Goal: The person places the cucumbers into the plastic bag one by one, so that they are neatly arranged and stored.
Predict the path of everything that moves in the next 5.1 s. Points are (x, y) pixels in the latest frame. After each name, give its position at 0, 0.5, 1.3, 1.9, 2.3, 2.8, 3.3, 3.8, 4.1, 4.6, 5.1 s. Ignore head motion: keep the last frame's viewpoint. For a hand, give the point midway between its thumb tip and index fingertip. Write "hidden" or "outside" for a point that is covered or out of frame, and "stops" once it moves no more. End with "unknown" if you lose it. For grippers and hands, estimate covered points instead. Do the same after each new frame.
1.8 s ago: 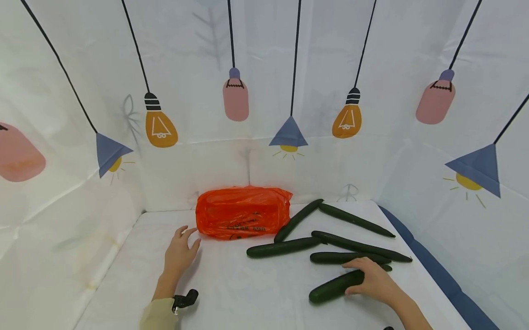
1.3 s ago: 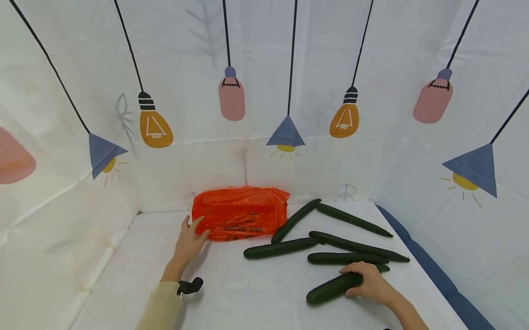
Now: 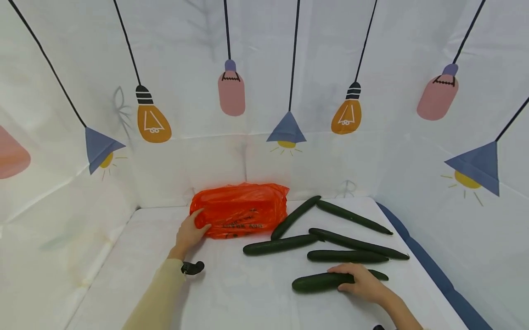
green cucumber: (337, 280) (312, 267) (270, 227) (245, 205) (230, 201) (224, 202) (235, 201) (241, 203) (240, 206) stops
right hand: (334, 284) (310, 270) (268, 231) (241, 207) (226, 202) (219, 204) (230, 204) (238, 205) stops

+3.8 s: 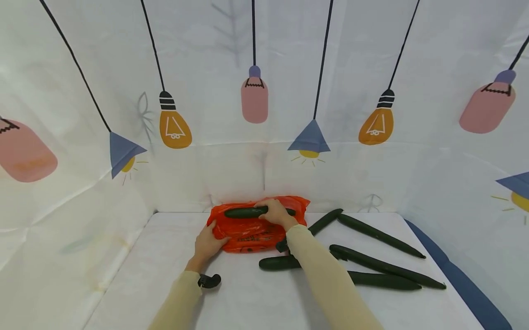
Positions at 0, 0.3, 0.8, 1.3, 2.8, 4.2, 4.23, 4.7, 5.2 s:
right hand: (256, 214) (255, 216) (255, 218) (253, 217) (267, 219) (373, 279) (374, 279) (376, 285) (376, 287)

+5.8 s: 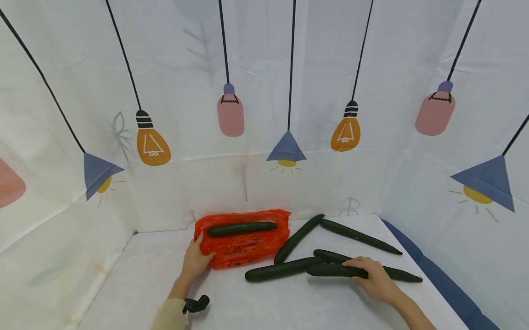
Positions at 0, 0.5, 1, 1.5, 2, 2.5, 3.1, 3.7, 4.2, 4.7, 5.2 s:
green cucumber: (350, 270) (325, 251) (298, 237) (273, 226) (249, 226) (244, 229) (239, 229) (240, 231) stops
right hand: (350, 276) (326, 255) (298, 241) (272, 229) (253, 229) (241, 231) (236, 230) (237, 235) stops

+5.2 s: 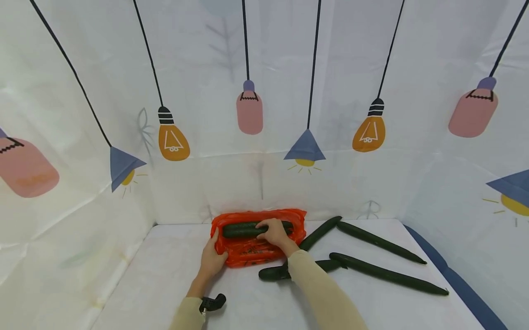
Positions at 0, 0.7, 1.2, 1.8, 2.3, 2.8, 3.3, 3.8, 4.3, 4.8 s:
left hand: (220, 243) (224, 243) (228, 246) stops
right hand: (255, 235) (255, 236) (256, 237) (259, 234) (266, 233) (285, 251) (300, 273) (305, 274) (303, 276) (298, 275)

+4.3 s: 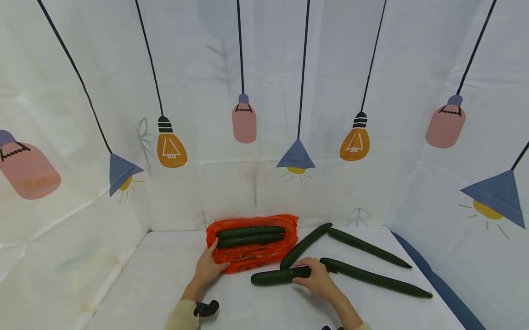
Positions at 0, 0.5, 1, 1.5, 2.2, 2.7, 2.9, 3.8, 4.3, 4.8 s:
green cucumber: (292, 275) (291, 275) (291, 275) (292, 275) (291, 275) (288, 271) (286, 266) (270, 233) (262, 231) (254, 233)
left hand: (222, 254) (222, 254) (221, 254) (221, 254) (222, 253) (216, 249) (214, 250) (215, 245) (217, 247) (216, 250)
right hand: (294, 278) (289, 277) (288, 280) (293, 280) (289, 279) (285, 275) (284, 270) (264, 237) (255, 232) (250, 234)

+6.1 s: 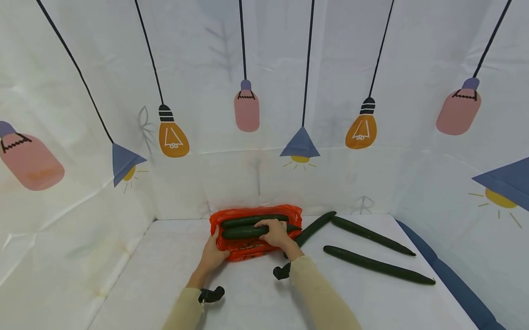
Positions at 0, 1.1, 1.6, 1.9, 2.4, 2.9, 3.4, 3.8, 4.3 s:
right hand: (256, 235) (253, 239) (251, 241) (251, 241) (250, 242) (250, 241) (273, 239) (312, 247) (351, 257)

